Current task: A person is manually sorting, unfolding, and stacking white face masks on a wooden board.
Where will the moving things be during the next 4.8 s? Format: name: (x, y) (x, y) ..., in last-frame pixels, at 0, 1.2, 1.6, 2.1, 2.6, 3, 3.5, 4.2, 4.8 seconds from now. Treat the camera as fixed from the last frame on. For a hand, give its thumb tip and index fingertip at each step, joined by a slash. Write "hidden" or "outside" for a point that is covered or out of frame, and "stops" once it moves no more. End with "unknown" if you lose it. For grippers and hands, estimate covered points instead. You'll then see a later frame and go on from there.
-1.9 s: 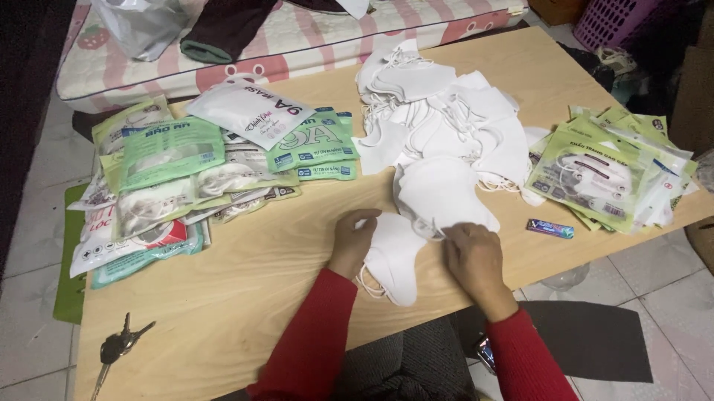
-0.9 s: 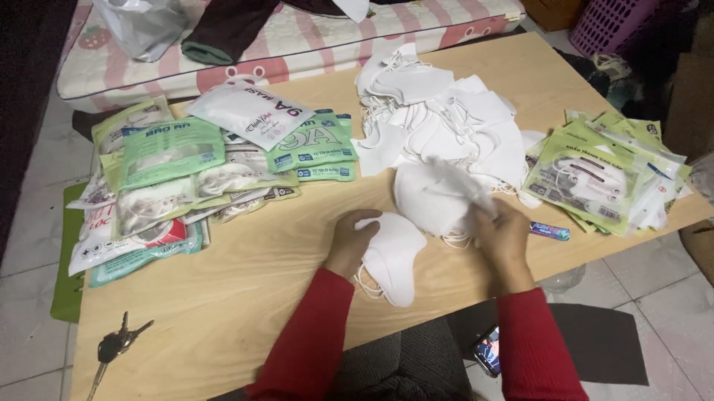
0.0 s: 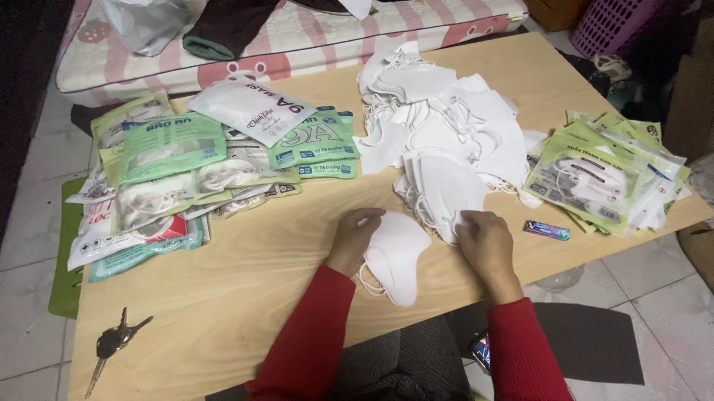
white face mask: (452, 195) (388, 242) (388, 242) hidden hidden hidden hidden hidden hidden
white face mask: hidden (447, 193) (439, 195) (387, 240) (387, 240) hidden hidden hidden hidden
white face mask: hidden hidden hidden (448, 194) (433, 200) (389, 241) (389, 241) hidden hidden
white face mask: hidden hidden hidden hidden hidden (447, 192) (445, 186) (397, 242) (399, 251)
left hand: (380, 215)/(382, 207) (362, 215)/(367, 204) (364, 204)/(367, 204) (368, 216)/(359, 197) (365, 199)/(370, 203) (369, 219)/(360, 198) (370, 220)/(371, 206) (378, 221)/(374, 209) (379, 224)/(378, 213)
right hand: (461, 228)/(464, 214) (448, 235)/(450, 219) (452, 236)/(448, 229) (434, 236)/(436, 228) (446, 243)/(441, 238) (424, 252)/(423, 247) (453, 218)/(452, 210) (413, 280)/(405, 274) (467, 227)/(462, 218)

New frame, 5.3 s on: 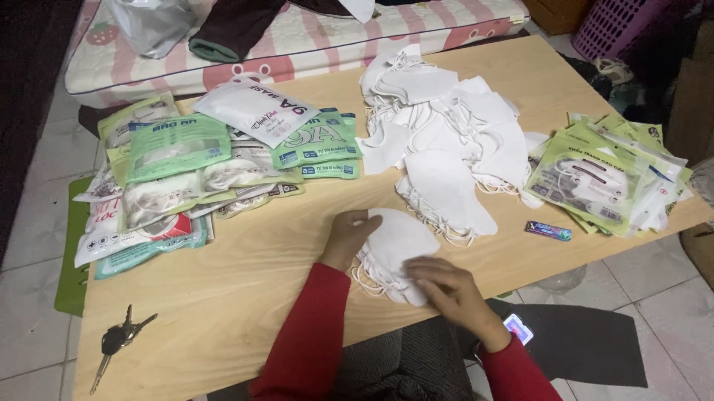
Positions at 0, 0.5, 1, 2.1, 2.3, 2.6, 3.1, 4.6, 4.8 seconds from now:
white face mask: (448, 193) (448, 193) (448, 193) (445, 191) (448, 192) (406, 235) (406, 243) hidden hidden
left hand: (382, 216)/(376, 216) (370, 216)/(368, 218) (367, 215)/(363, 215) (369, 216)/(373, 198) (372, 205)/(374, 198) (381, 205)/(380, 208) (376, 225)/(380, 210) (370, 215)/(373, 213) (372, 216)/(370, 217)
right hand: (416, 279)/(403, 275) (453, 223)/(451, 213) (457, 227)/(455, 214) (453, 227)/(452, 215) (467, 227)/(460, 215) (421, 270)/(411, 264) (464, 226)/(469, 215) (452, 244)/(452, 232) (461, 234)/(468, 219)

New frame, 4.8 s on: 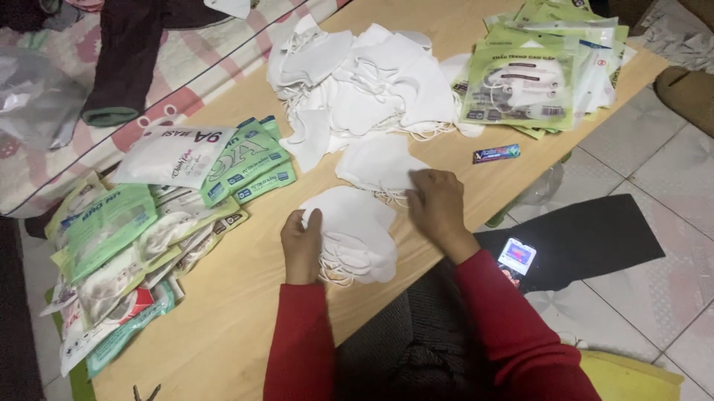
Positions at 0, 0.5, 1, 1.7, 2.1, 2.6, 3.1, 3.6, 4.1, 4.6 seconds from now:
white face mask: (382, 163) (381, 169) (354, 219) hidden hidden hidden hidden hidden hidden hidden
white face mask: hidden hidden (372, 160) (369, 181) (356, 217) (356, 217) hidden hidden hidden hidden
white face mask: hidden hidden hidden hidden (373, 159) (384, 159) (343, 213) (351, 216) hidden hidden
white face mask: hidden hidden hidden hidden hidden hidden (376, 164) (375, 161) (340, 211) (353, 213)
left hand: (318, 212)/(317, 214) (314, 204)/(320, 201) (320, 209)/(321, 202) (305, 196)/(321, 196) (319, 212)/(321, 207) (320, 219)/(306, 199) (327, 205)/(325, 203) (323, 211)/(304, 191) (318, 202)/(317, 197) (321, 214)/(313, 194)
right hand: (408, 194)/(411, 176) (400, 208)/(395, 202) (402, 181)/(399, 161) (384, 229)/(382, 221) (397, 184)/(391, 172) (418, 172)/(416, 165) (373, 215)/(368, 207) (410, 172)/(410, 162) (364, 229)/(362, 224) (406, 172)/(406, 166)

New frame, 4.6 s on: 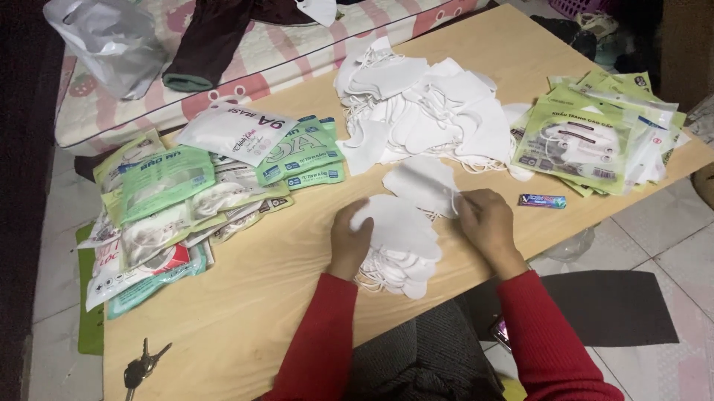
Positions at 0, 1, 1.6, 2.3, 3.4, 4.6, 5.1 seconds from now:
thick stack of white face masks: (398, 245) (398, 245) (398, 245) (398, 245) (398, 245) (406, 217) (433, 186)
thin stack of white face masks: (421, 186) (421, 186) (421, 186) (421, 186) (406, 195) (327, 197) (377, 226)
white face mask: (426, 183) (394, 224) hidden hidden hidden hidden hidden
white face mask: hidden (423, 183) (395, 222) (395, 225) hidden hidden hidden
white face mask: hidden hidden (420, 179) (438, 181) (404, 198) hidden hidden
left hand: (370, 221)/(365, 200) (371, 216)/(349, 190) (367, 214)/(365, 210) (367, 220)/(365, 200) (356, 208)/(352, 209) (306, 197)/(308, 185) (357, 217)/(343, 198)
right hand: (458, 201)/(458, 195) (456, 205)/(457, 199) (428, 211)/(426, 205) (474, 194)/(470, 188) (440, 206)/(449, 190) (390, 262)/(386, 241) (443, 204)/(451, 182)

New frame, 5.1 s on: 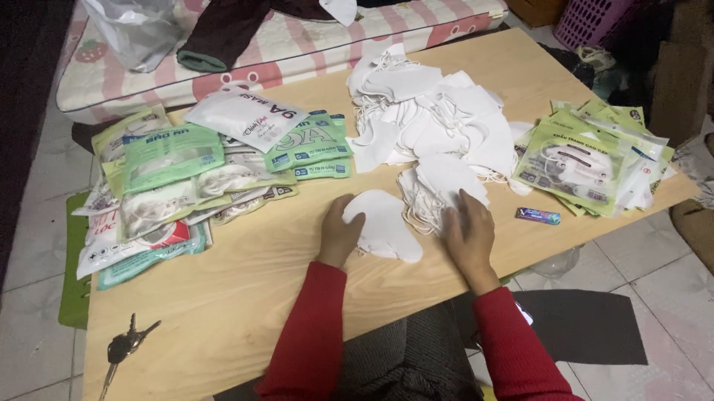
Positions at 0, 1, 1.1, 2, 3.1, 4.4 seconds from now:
white face mask: hidden hidden hidden (446, 184) (383, 222) (383, 229)
white face mask: hidden hidden hidden hidden (451, 195) (436, 196)
left hand: (364, 214)/(350, 194) (361, 216)/(351, 195) (360, 216)/(352, 193) (359, 216)/(344, 188) (352, 194)/(362, 198) (353, 191)/(363, 201)
right hand: (449, 210)/(459, 190) (444, 219)/(444, 205) (454, 215)/(457, 198) (452, 209)/(450, 194) (399, 240)/(396, 235) (438, 238)/(430, 228)

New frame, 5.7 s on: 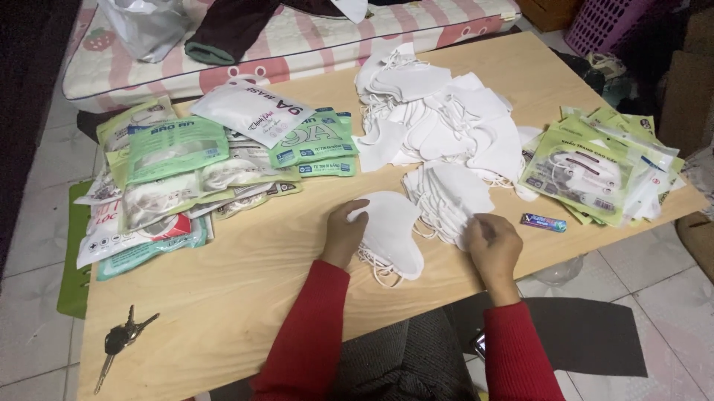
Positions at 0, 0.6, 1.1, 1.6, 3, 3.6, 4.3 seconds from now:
white face mask: (457, 196) (389, 229) (393, 232) hidden hidden hidden hidden
white face mask: hidden (458, 197) (459, 192) (389, 227) (393, 229) hidden hidden
white face mask: hidden hidden hidden hidden (457, 195) (460, 196) (422, 202)
left hand: (369, 216)/(369, 201) (375, 213)/(370, 202) (368, 212)/(370, 203) (371, 209)/(368, 201) (374, 214)/(367, 194) (371, 215)/(369, 203) (354, 192)/(368, 204)
right hand: (476, 223)/(477, 217) (415, 245)/(411, 238) (477, 215)/(476, 209) (407, 245)/(404, 237) (457, 226)/(455, 219) (448, 228)/(456, 222) (459, 234)/(459, 232)

